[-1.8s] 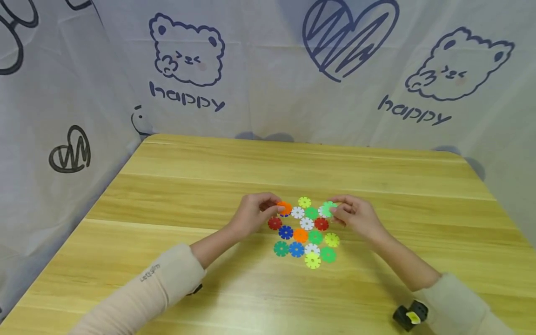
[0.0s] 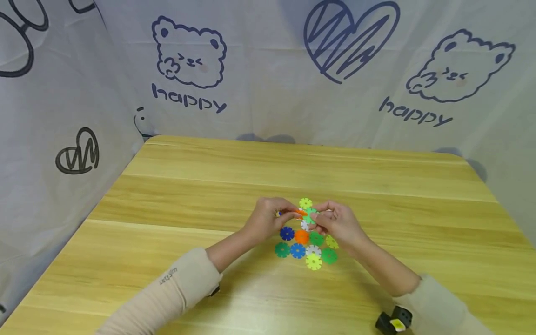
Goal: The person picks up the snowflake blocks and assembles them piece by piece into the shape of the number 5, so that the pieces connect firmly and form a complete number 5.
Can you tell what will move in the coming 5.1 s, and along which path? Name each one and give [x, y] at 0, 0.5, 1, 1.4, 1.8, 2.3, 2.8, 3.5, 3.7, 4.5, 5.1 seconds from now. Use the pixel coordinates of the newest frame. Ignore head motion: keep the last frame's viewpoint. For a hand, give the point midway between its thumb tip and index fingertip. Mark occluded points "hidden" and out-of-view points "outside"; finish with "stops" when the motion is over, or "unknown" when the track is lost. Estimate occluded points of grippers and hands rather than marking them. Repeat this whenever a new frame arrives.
orange snowflake block: [300, 213] [293, 210] [284, 205] [279, 202] [276, 202] [276, 202] [276, 203] [284, 202] [287, 203] [289, 202] [288, 207]
green snowflake block: [311, 216] [305, 212] [295, 208] [291, 205] [288, 205] [287, 204] [288, 205] [295, 205] [299, 206] [300, 206] [299, 211]
yellow snowflake block: [332, 242] [332, 242] [332, 242] [332, 242] [332, 242] [334, 240] [337, 232] [327, 208] [322, 206] [312, 207] [309, 211]
left hand: [296, 212] [289, 210] [281, 206] [276, 204] [273, 204] [273, 202] [273, 202] [280, 202] [283, 203] [284, 203] [283, 208]
right hand: [308, 211] [309, 207] [325, 213] [328, 228] [327, 236] [329, 236] [331, 226] [324, 207] [321, 205] [310, 206] [307, 211]

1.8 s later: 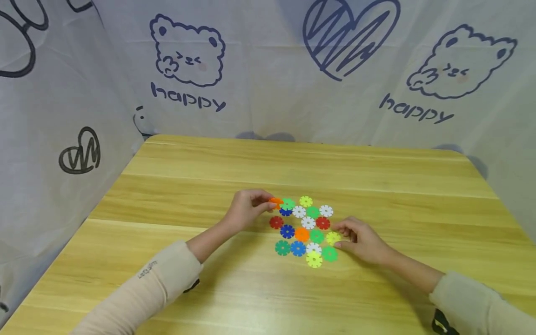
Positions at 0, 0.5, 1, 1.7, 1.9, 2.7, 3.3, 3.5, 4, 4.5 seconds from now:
orange snowflake block: [276, 201] [276, 201] [276, 201] [283, 200] [287, 201] [289, 201] [288, 205] [285, 204] [280, 198] [278, 200]
green snowflake block: [288, 204] [287, 203] [288, 203] [295, 203] [299, 204] [300, 204] [299, 210] [296, 208] [291, 202] [290, 203]
yellow snowflake block: [332, 238] [334, 238] [337, 230] [326, 207] [322, 205] [312, 206] [309, 210] [307, 210] [302, 203] [301, 203]
left hand: [273, 202] [273, 201] [273, 201] [280, 201] [283, 202] [284, 202] [283, 206] [281, 205] [277, 200] [275, 201]
right hand: [327, 234] [329, 234] [331, 224] [324, 205] [321, 203] [310, 204] [307, 209] [308, 208] [319, 206] [319, 220]

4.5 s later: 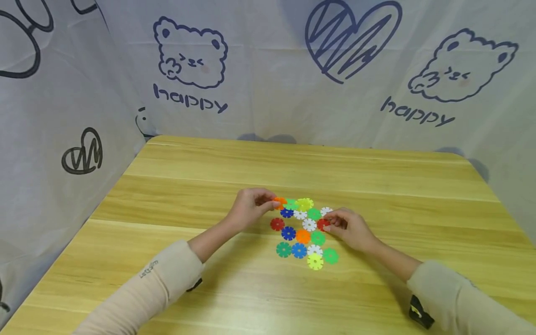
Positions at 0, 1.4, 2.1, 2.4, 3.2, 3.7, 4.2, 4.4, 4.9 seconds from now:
orange snowflake block: [280, 201] [282, 202] [285, 203] [285, 203] [287, 207] [287, 211] [286, 213] [287, 214] [286, 207]
green snowflake block: [291, 205] [293, 205] [296, 207] [296, 207] [298, 212] [297, 214] [296, 215] [297, 216] [297, 211]
yellow snowflake block: [302, 205] [304, 205] [307, 207] [308, 208] [308, 212] [309, 213] [308, 215] [308, 216] [307, 211]
red snowflake block: [323, 224] [329, 214] [323, 213] [322, 213] [321, 215] [322, 215] [320, 217] [319, 218] [318, 214]
left hand: [277, 202] [278, 202] [281, 204] [281, 205] [283, 208] [284, 212] [283, 212] [283, 213] [282, 208]
right hand: [320, 222] [328, 209] [320, 208] [318, 208] [317, 211] [318, 211] [315, 212] [315, 213] [315, 201]

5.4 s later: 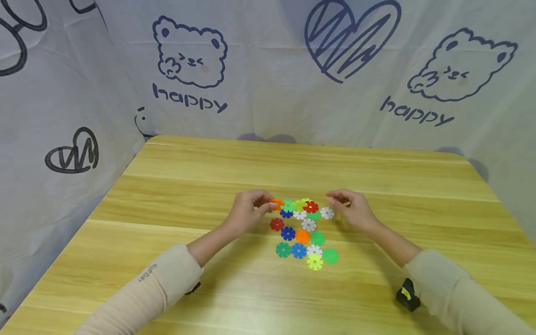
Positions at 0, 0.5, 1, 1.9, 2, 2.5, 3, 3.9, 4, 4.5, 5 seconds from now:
white snowflake block: [327, 213] [327, 213] [328, 211] [333, 212] [334, 209] [332, 203] [329, 204] [328, 206] stops
right hand: [323, 197] [325, 206] [323, 210] [331, 209] [331, 207] [329, 203] [326, 203] [324, 205] stops

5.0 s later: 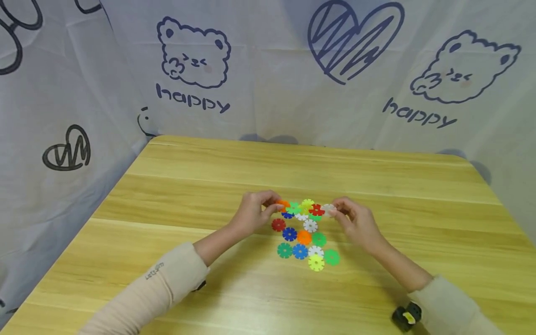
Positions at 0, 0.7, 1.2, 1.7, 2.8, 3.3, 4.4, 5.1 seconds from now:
orange snowflake block: [283, 204] [288, 216] [295, 219] [292, 209] [289, 205] [289, 205] [293, 209] [297, 208]
green snowflake block: [294, 207] [297, 212] [299, 210] [293, 201] [290, 197] [291, 198] [297, 201] [299, 199]
yellow snowflake block: [306, 207] [304, 203] [299, 200] [294, 189] [291, 185] [291, 187] [299, 191] [299, 188]
red snowflake block: [317, 209] [312, 197] [303, 191] [296, 180] [292, 175] [292, 175] [304, 182] [300, 177]
white snowflake block: [329, 211] [319, 187] [304, 180] [296, 168] [291, 163] [291, 163] [307, 169] [301, 165]
green snowflake block: [332, 257] [332, 257] [332, 257] [332, 257] [332, 257] [335, 252] [328, 226] [316, 211]
left hand: [281, 204] [284, 216] [289, 218] [287, 209] [285, 205] [285, 206] [288, 208] [292, 208]
right hand: [325, 208] [320, 184] [307, 174] [321, 183] [327, 250] [330, 250] [324, 221] [314, 205]

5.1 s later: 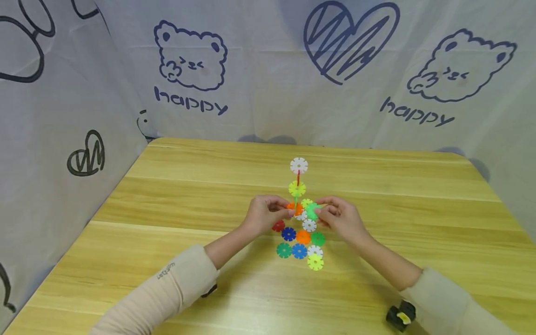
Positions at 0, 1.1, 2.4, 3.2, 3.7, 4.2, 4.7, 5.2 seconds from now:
orange snowflake block: [295, 208] [293, 211] [281, 202] [281, 203] [281, 202] [280, 202] [280, 202] [284, 206]
green snowflake block: [296, 200] [295, 203] [281, 194] [282, 194] [282, 193] [282, 194] [282, 194] [285, 198]
yellow snowflake block: [296, 189] [296, 192] [281, 182] [282, 183] [282, 182] [282, 183] [281, 183] [285, 187]
red snowflake block: [298, 178] [297, 182] [282, 172] stops
white snowflake block: [299, 166] [297, 169] [282, 160] [283, 160] [283, 159] [282, 160] [281, 160] [284, 163]
green snowflake block: [314, 211] [306, 214] [294, 204] [294, 204] [294, 203] [293, 203] [293, 204] [297, 208]
yellow snowflake block: [316, 262] [316, 262] [316, 262] [316, 262] [315, 261] [317, 258] [320, 240] [317, 214]
left hand: [290, 209] [289, 212] [277, 203] [277, 204] [278, 203] [277, 204] [277, 205] [280, 208]
right hand: [311, 206] [304, 209] [311, 229] [310, 255] [309, 257] [312, 255] [318, 237] [319, 214]

